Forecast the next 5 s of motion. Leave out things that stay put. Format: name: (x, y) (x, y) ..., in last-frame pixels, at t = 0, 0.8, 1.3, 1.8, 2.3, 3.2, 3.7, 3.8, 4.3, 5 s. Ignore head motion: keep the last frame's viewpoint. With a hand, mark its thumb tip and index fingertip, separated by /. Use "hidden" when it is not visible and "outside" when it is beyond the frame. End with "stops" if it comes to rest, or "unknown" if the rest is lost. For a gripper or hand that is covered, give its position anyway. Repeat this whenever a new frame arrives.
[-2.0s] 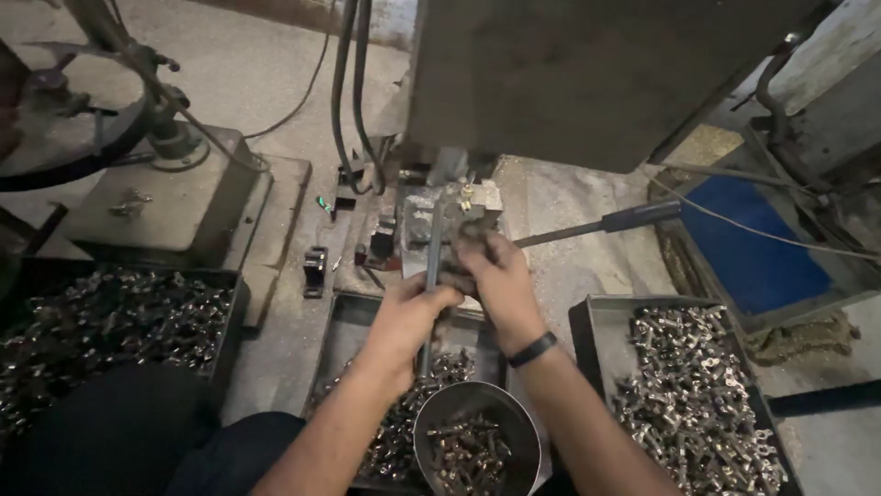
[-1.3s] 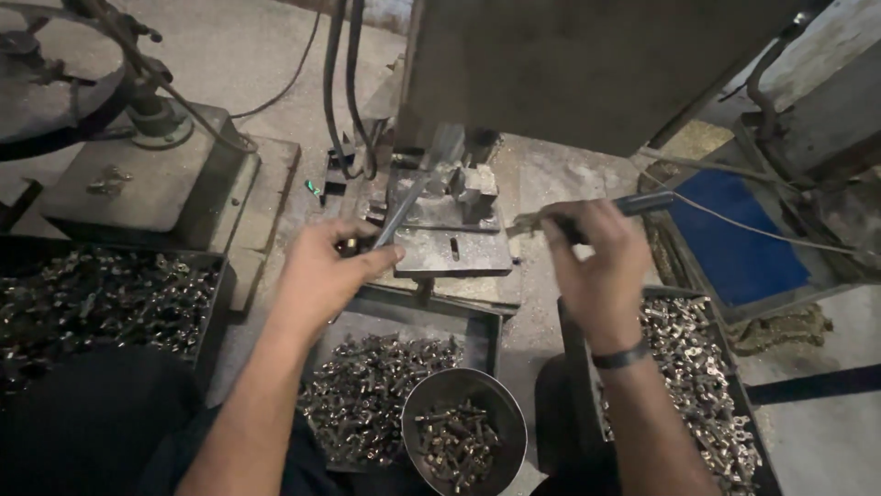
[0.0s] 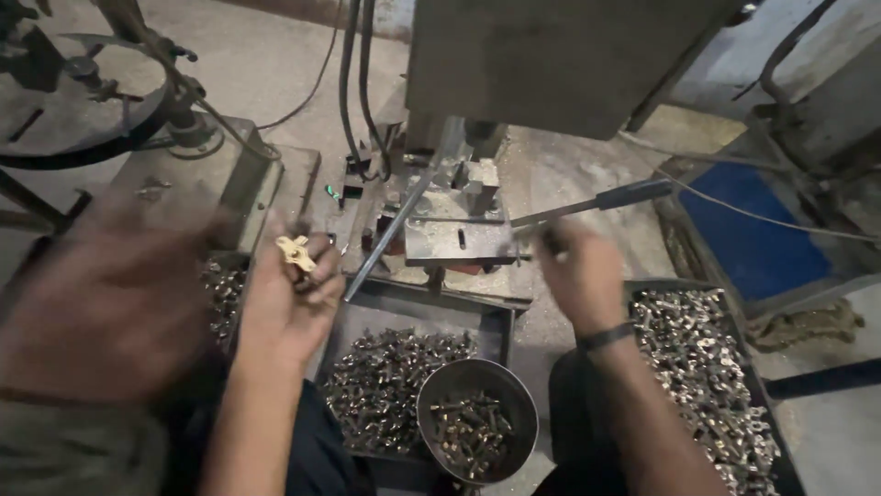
brass valve fitting: (529, 237) (528, 408) (663, 342) hidden hidden hidden hidden hidden hidden hidden
brass valve fitting: (295, 254) (509, 359) (436, 313) (444, 324) (439, 324) (434, 318) (494, 335) (506, 328) (509, 337) (516, 343)
left hand: (273, 217)/(304, 234) (545, 390)/(502, 350) (477, 343)/(462, 313) (479, 349)/(469, 329) (473, 350)/(464, 329) (463, 344)/(459, 323) (496, 338)/(505, 305) (509, 350)/(512, 306) (503, 335)/(500, 312) (493, 324)/(490, 315)
right hand: (542, 233)/(544, 224) (538, 338)/(505, 348) (628, 344)/(638, 320) (726, 458)/(728, 434) (701, 448)/(702, 420) (698, 456)/(722, 440) (633, 362)/(634, 349) (538, 383)/(543, 354) (520, 364)/(525, 352) (542, 365)/(528, 342)

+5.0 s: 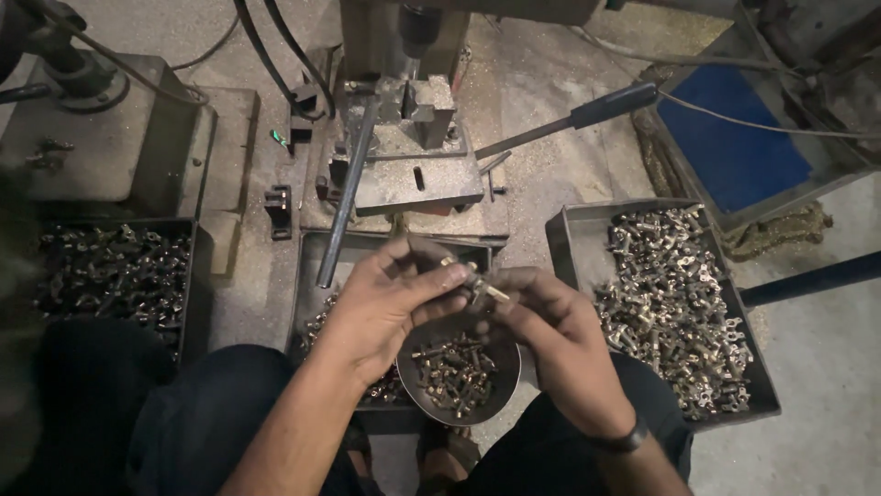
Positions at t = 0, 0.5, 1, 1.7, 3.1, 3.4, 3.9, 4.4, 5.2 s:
brass valve fitting: (476, 287) (484, 287) (466, 287) (637, 273) hidden hidden hidden hidden hidden
brass valve fitting: hidden hidden hidden hidden hidden hidden hidden (452, 262) (471, 270)
left hand: (449, 270)/(446, 260) (470, 289)/(457, 270) (435, 299)/(436, 275) (420, 289)/(419, 257) (436, 272)/(430, 249) (445, 266)/(442, 249) (443, 267)/(437, 249) (444, 272)/(449, 259) (454, 311)/(468, 261)
right hand: (506, 307)/(490, 284) (522, 288)/(494, 290) (496, 317)/(499, 306) (657, 291)/(647, 283) (438, 337)/(438, 328) (428, 346)/(429, 337) (434, 357)/(430, 345) (465, 275)/(470, 245) (496, 279)/(497, 258)

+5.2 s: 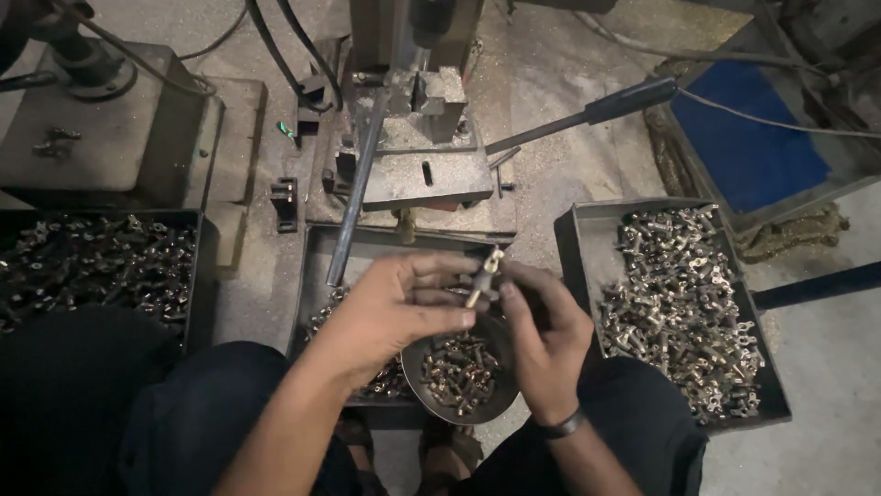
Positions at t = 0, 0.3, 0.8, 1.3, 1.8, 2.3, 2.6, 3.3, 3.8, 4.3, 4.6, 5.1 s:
steel clamp lever rod: (358, 190) (358, 190) (358, 190) (358, 190) (358, 190) (358, 190) (358, 190) (358, 190) (358, 190) (339, 193) (370, 211) (385, 220)
feed lever with dark grip: (585, 116) (585, 116) (585, 116) (585, 116) (585, 116) (585, 116) (585, 116) (585, 116) (585, 116) (585, 116) (585, 116) (585, 156)
brass valve fitting: (485, 280) (481, 281) (476, 282) (477, 285) (426, 290) (422, 270) (438, 280) (459, 344) (442, 308) (320, 200) (353, 222) (409, 257)
brass valve fitting: hidden hidden hidden hidden hidden hidden hidden (484, 360) (494, 320) (415, 118) (416, 110) (416, 105)
left hand: (467, 322)/(481, 271) (464, 301)/(474, 277) (462, 300)/(464, 281) (470, 287)/(459, 256) (449, 276)/(451, 270) (446, 276)/(447, 268) (464, 292)/(461, 283) (481, 378)/(488, 354) (479, 327)/(477, 311) (371, 219)/(370, 203) (410, 235)/(415, 229) (420, 223)/(428, 208)
right hand: (510, 289)/(511, 268) (508, 289)/(498, 272) (498, 292)/(493, 277) (491, 278)/(486, 269) (442, 311)/(443, 291) (444, 338)/(442, 338) (450, 323)/(457, 312) (486, 382)/(499, 364) (506, 340)/(512, 336) (414, 138)/(427, 123) (420, 141)/(431, 126) (639, 116)/(625, 125)

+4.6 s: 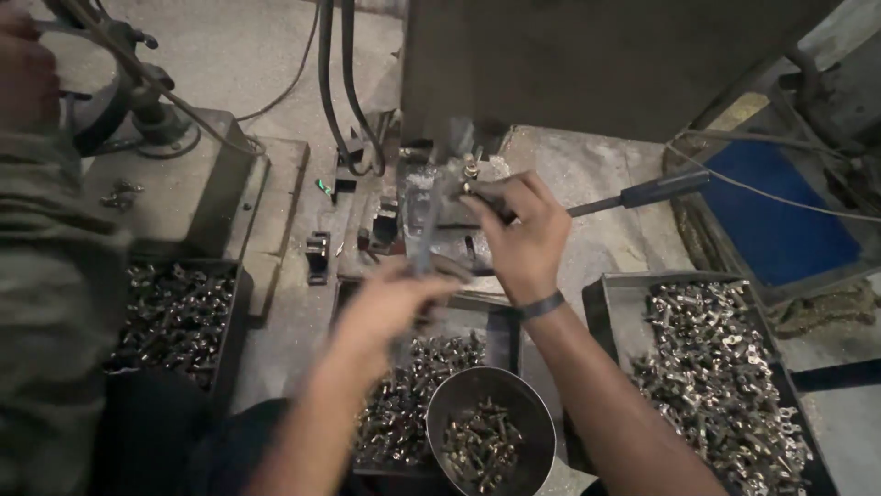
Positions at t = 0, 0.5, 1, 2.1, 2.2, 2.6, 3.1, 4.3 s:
steel clamp lever rod: (421, 262) (436, 271) (433, 269) (386, 232) (393, 227) (384, 235) stops
feed lever with dark grip: (621, 200) (617, 215) (600, 238) (615, 181) stops
brass valve fitting: (405, 270) (454, 306) (450, 303) hidden hidden (467, 288) (460, 275) (467, 314)
brass valve fitting: (469, 175) (469, 170) (469, 170) (503, 213) (532, 222) (540, 240) (538, 233) hidden
left hand: (455, 285)/(459, 279) (466, 274)/(474, 261) (464, 271)/(471, 258) (392, 253)/(352, 209) (397, 239)/(368, 199) (494, 269)/(492, 252) (494, 279)/(494, 265) (496, 291)/(490, 289)
right hand: (470, 201)/(481, 188) (671, 181)/(657, 187) (647, 211)/(632, 229) (492, 228)/(506, 212) (553, 228)/(546, 227) (556, 231)/(541, 242) (553, 232)/(538, 240) (459, 403)/(477, 387)

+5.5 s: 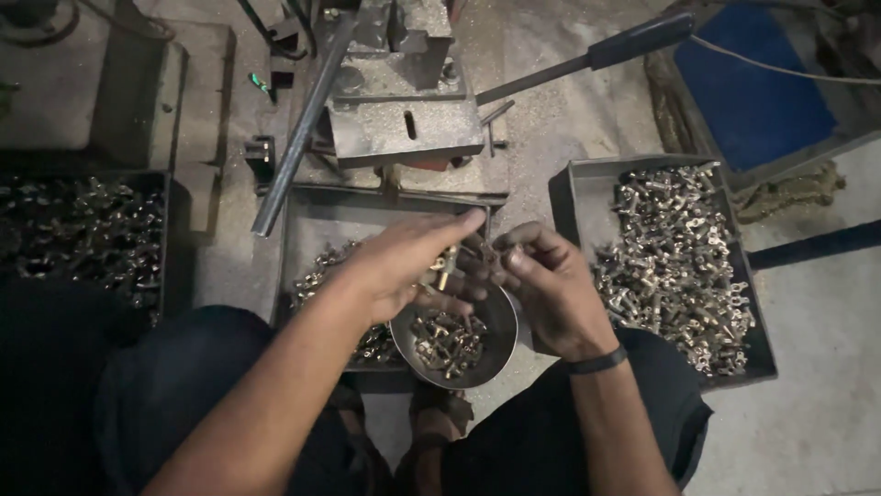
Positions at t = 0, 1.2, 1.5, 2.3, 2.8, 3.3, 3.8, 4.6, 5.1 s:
handful of brass fittings: hidden (421, 232) (421, 225) (460, 260) (457, 261) (460, 255) (451, 254) (436, 245) (435, 253)
brass valve fitting: hidden hidden (430, 321) (523, 264) (514, 261) (513, 260) hidden hidden hidden
left hand: (482, 221)/(484, 245) (430, 192)/(437, 198) (459, 204)/(448, 196) (497, 267)/(489, 258) (495, 266)/(488, 255) (502, 276)/(490, 258) (475, 232)/(472, 234) (466, 222)/(461, 215) (466, 264)/(464, 252)
right hand: (516, 255)/(506, 242) (430, 330)/(429, 315) (423, 329)/(427, 318) (538, 260)/(526, 235) (530, 252)/(514, 238) (514, 274)/(511, 240) (471, 255)/(467, 250) (432, 293)/(430, 285) (511, 253)/(494, 245)

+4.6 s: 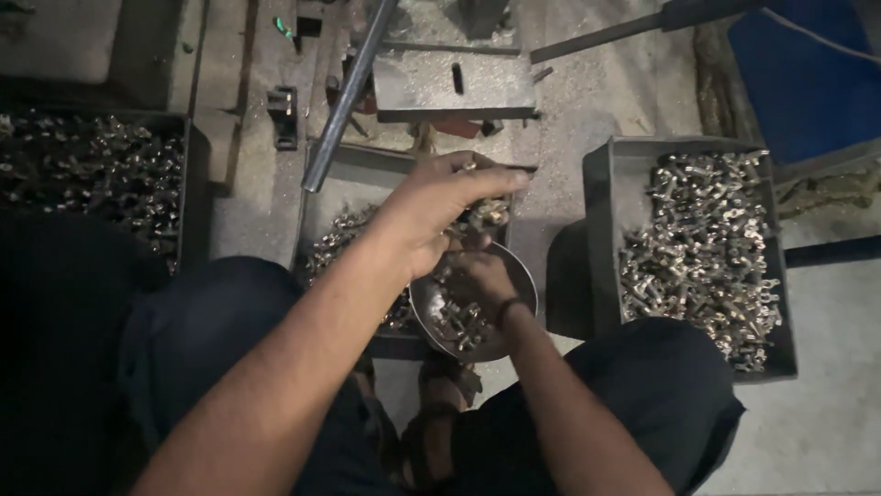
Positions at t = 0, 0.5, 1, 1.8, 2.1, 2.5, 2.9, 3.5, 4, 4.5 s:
steel clamp lever rod: (352, 83) (352, 83) (352, 83) (338, 84) (418, 124) (409, 126) (406, 123) (404, 118) (354, 101) (344, 73)
feed lever with dark grip: (662, 18) (662, 18) (662, 18) (662, 18) (662, 18) (653, 33) (626, 85) (691, 4) stops
handful of brass fittings: (482, 207) (480, 216) (477, 213) (268, 82) (369, 152) (369, 154) (366, 154) (366, 157) (285, 123) (222, 76)
brass valve fitting: hidden (529, 232) (529, 235) outside outside outside outside outside (453, 3) (538, 80)
left hand: (519, 184)/(511, 176) (513, 230)/(510, 218) (521, 221)/(515, 217) (308, 56)/(300, 49) (413, 144)/(408, 139) (420, 147)/(407, 135) (415, 147)/(400, 131) (414, 148)/(397, 131) (324, 111)/(328, 111) (216, 17)/(212, 21)
right hand: (455, 258)/(453, 250) (553, 223)/(535, 213) (552, 245)/(552, 212) (451, 14)/outside (467, 14)/outside outside (682, 65)/(660, 72) (727, 22)/(764, 7) (451, 33)/outside (558, 93)/(548, 105)

